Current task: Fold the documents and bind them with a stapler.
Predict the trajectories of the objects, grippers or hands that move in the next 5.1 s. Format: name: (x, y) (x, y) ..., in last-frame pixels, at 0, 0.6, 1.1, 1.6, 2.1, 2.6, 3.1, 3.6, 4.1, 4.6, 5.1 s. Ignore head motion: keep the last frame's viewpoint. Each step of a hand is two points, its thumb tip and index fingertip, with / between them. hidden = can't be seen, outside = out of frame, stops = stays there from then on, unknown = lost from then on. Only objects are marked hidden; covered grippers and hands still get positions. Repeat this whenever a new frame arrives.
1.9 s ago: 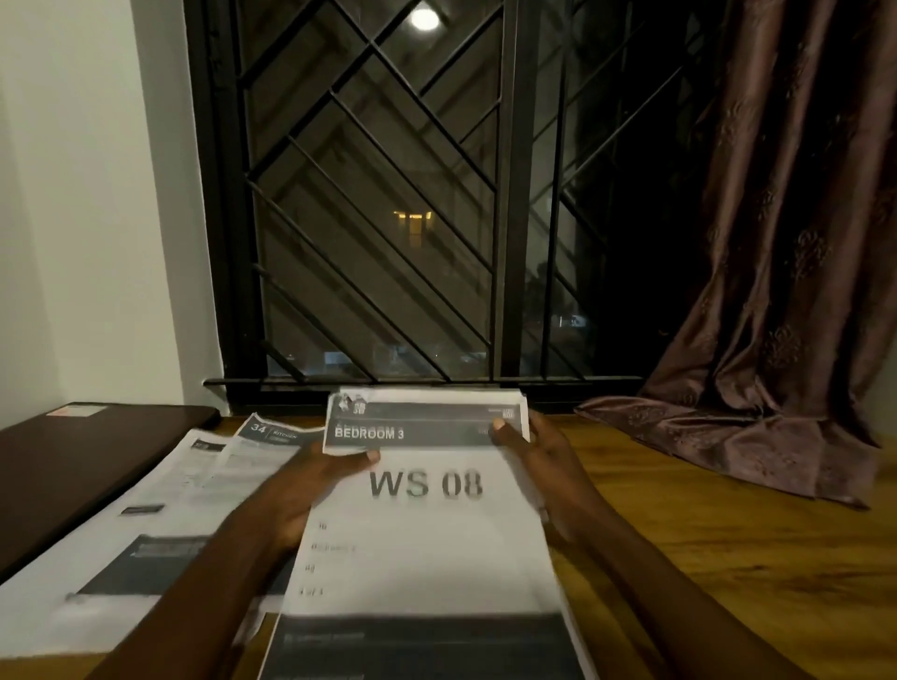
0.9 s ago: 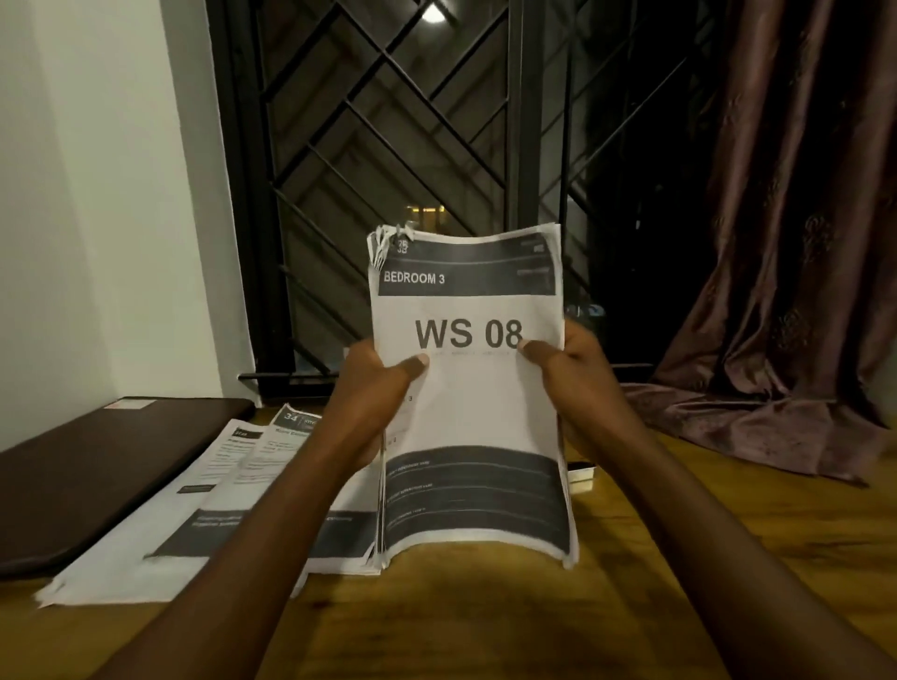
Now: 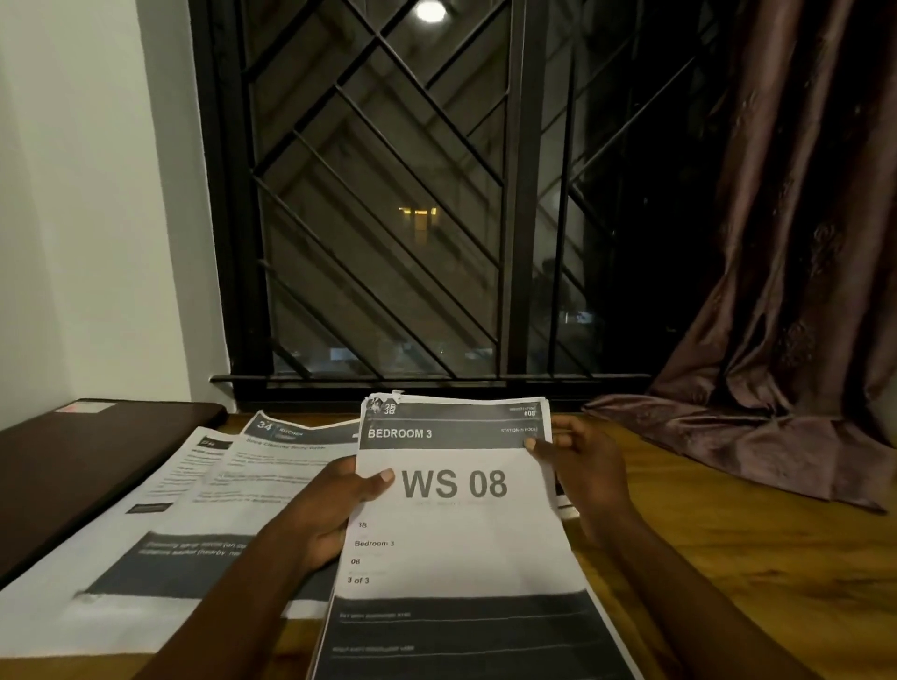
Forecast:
right hand: (529, 438)/(538, 430) (534, 435)/(547, 442) (540, 424)/(517, 448) (540, 433)/(558, 412) (536, 442)/(537, 446) (519, 433)/(536, 430) (537, 433)/(542, 433) (518, 434)/(531, 426) (523, 436)/(554, 419) (535, 436)/(538, 435) (519, 433)/(524, 436)

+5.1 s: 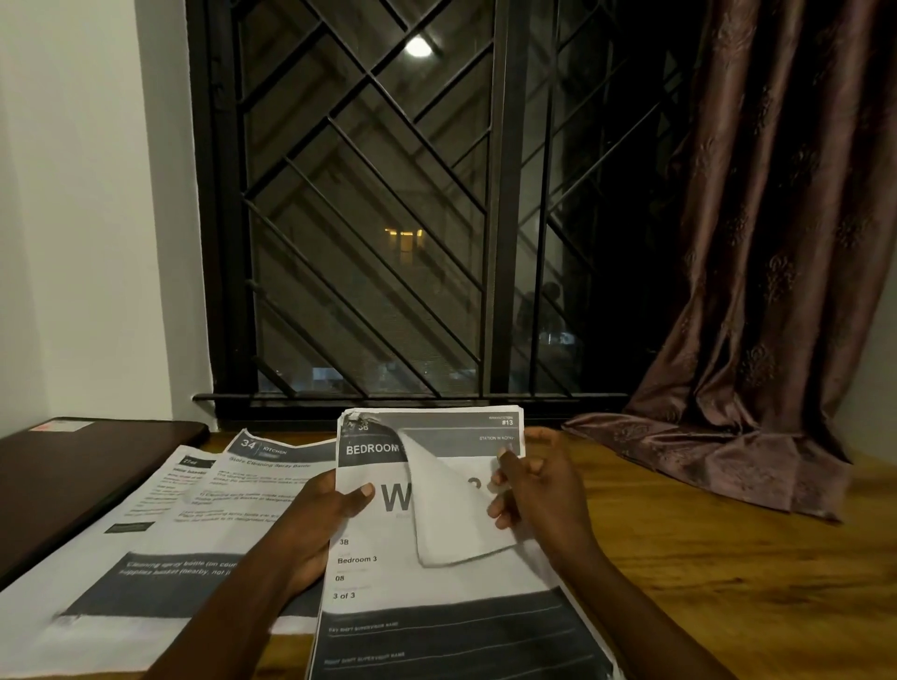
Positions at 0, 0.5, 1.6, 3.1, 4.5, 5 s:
right hand: (500, 449)/(505, 453) (514, 457)/(527, 438) (511, 456)/(529, 434) (513, 453)/(509, 426) (505, 450)/(501, 408) (517, 430)/(514, 411)

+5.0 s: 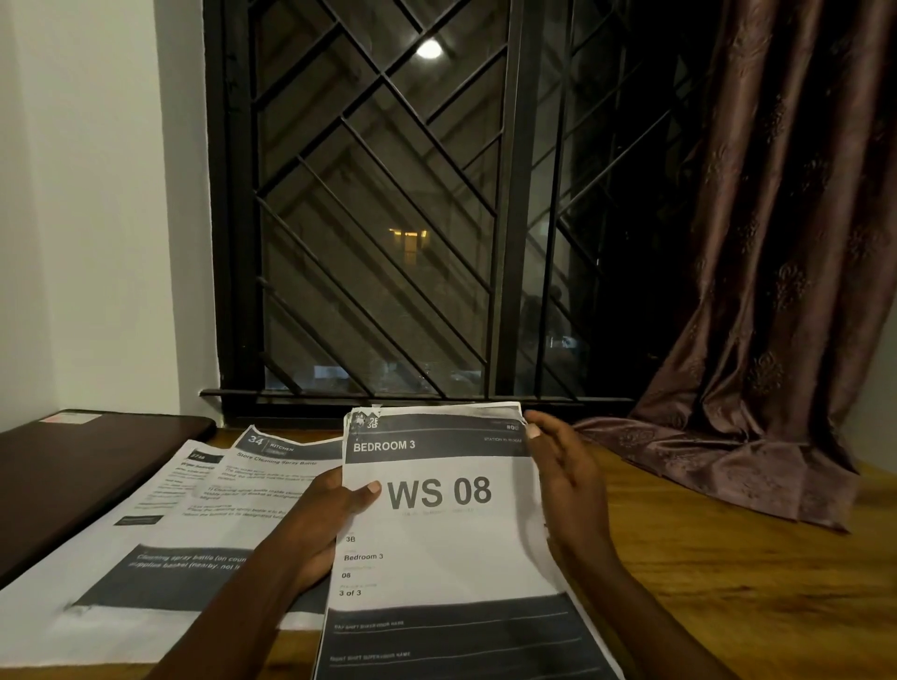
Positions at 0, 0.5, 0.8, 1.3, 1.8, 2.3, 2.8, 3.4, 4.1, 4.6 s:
WS 08 printed document stack: (446, 544) (445, 544) (447, 541) (445, 545) (447, 529) (454, 363) (461, 425) (458, 445) (414, 587) (424, 599)
left hand: (384, 490)/(392, 474) (383, 492)/(390, 475) (385, 492)/(393, 476) (384, 491)/(392, 474) (381, 484)/(390, 462) (383, 292)/(400, 285) (398, 331)/(394, 317) (403, 386)/(405, 366) (364, 443)/(344, 398) (463, 462)/(467, 484)
right hand: (527, 432)/(524, 413) (521, 446)/(530, 447) (508, 446)/(513, 434) (528, 427)/(498, 430) (503, 458)/(554, 408) (521, 356)/(516, 347) (526, 350)/(537, 338) (523, 376)/(522, 354) (458, 485)/(453, 477) (471, 451)/(469, 461)

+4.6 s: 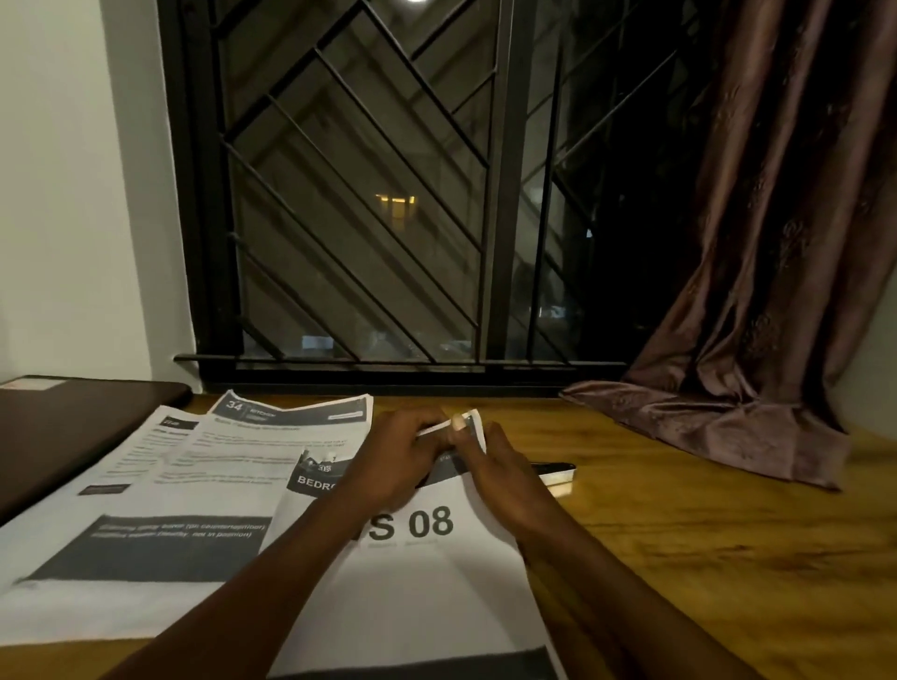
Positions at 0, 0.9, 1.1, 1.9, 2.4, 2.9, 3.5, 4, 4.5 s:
WS 08 printed document stack: (413, 568) (407, 570) (405, 570) (408, 573) (403, 571) (415, 565) (446, 530) (359, 476) (351, 499)
pile of printed instruction sheets: (196, 505) (196, 505) (196, 505) (196, 505) (196, 505) (196, 505) (196, 505) (125, 507) (138, 532)
black and blue stapler: (554, 478) (523, 475) (505, 475) (504, 472) (512, 495) (552, 449) (567, 453) (578, 457) (578, 457)
left hand: (454, 428)/(458, 450) (469, 446)/(463, 460) (473, 446)/(465, 460) (471, 489)/(472, 466) (487, 486)/(484, 461) (472, 455)/(480, 453) (421, 402)/(402, 343) (143, 399)/(151, 395) (170, 435)/(169, 426)
right hand: (462, 415)/(460, 427) (498, 495)/(489, 464) (479, 495)/(482, 481) (479, 487)/(475, 477) (497, 521)/(489, 493) (540, 458)/(549, 436) (516, 450)/(512, 466) (407, 382)/(401, 397) (355, 429)/(366, 429)

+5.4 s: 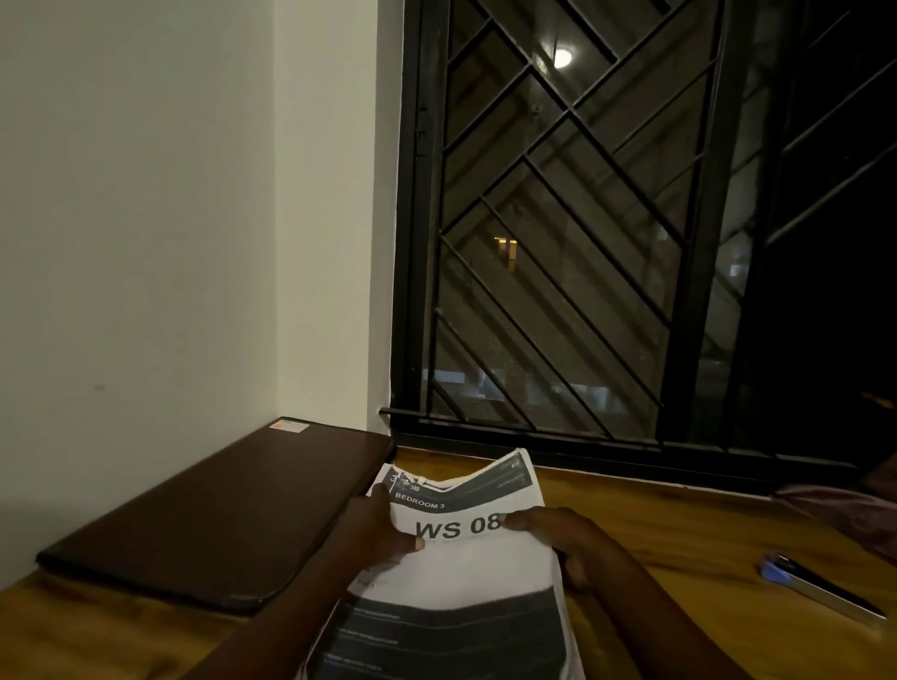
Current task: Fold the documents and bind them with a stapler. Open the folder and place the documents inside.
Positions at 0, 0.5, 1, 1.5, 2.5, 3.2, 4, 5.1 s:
WS 08 printed document stack: (455, 568) (512, 583) (691, 627) (684, 576) stops
pile of printed instruction sheets: (380, 619) (380, 650) (583, 671) (573, 594) stops
dark brown zippered folder: (231, 505) (231, 505) (231, 505) (235, 505) (307, 519) (435, 355) (389, 622) (388, 591)
left hand: (423, 540)/(392, 488) (474, 531)/(440, 492) (655, 592)/(604, 527) (399, 481)/(380, 444) (247, 465)/(203, 495) (358, 391)/(334, 358) (310, 558)/(318, 529) (372, 510)/(366, 492)
right hand: (498, 529)/(503, 525) (561, 548)/(569, 545) (730, 565)/(754, 523) (484, 499)/(495, 505) (367, 484)/(383, 485) (515, 395)/(525, 374) (496, 562)/(480, 560) (365, 458)/(366, 468)

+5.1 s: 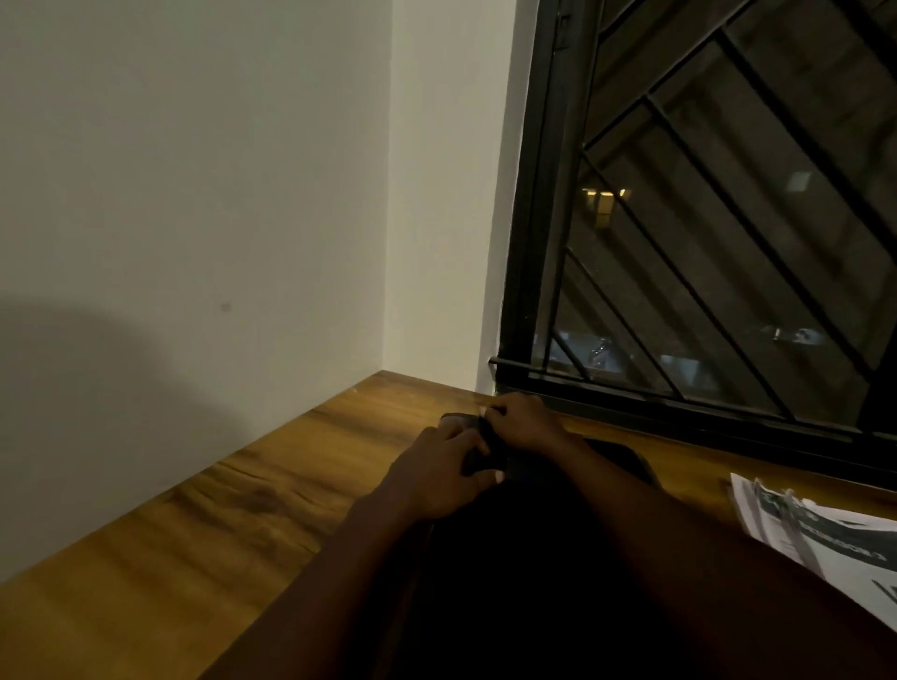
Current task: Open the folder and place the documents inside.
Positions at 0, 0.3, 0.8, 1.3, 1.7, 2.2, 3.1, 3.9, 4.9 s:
dark brown zippered folder: (526, 568) (516, 564) (542, 563) (540, 568) (540, 578) (546, 593) (554, 613) (561, 635) (563, 611)
left hand: (501, 471)/(489, 449) (496, 473)/(482, 451) (492, 474)/(484, 450) (491, 474)/(483, 448) (491, 474)/(484, 449) (492, 474)/(485, 453) (575, 628)/(560, 539) (608, 613)/(574, 542) (574, 576)/(572, 540)
right hand: (484, 410)/(482, 421) (451, 408)/(452, 420) (536, 426)/(544, 435) (589, 437)/(598, 454) (637, 449)/(649, 458) (662, 504)/(658, 503) outside outside outside

